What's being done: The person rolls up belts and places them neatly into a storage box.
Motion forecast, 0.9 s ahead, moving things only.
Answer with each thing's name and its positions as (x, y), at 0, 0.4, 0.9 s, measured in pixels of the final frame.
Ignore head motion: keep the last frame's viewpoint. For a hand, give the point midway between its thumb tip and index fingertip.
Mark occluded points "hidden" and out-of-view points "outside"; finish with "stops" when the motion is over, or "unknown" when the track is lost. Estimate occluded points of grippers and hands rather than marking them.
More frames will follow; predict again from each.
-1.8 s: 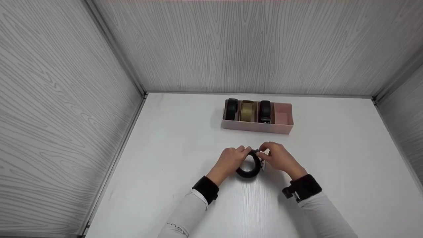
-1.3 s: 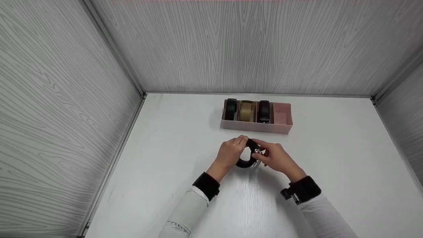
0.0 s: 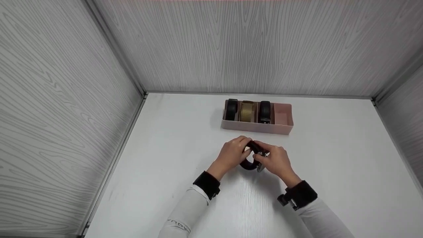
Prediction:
black belt with silver buckle: (252, 155) (261, 151) (271, 136)
left hand: (247, 141) (235, 135) (235, 129)
right hand: (252, 145) (262, 140) (273, 127)

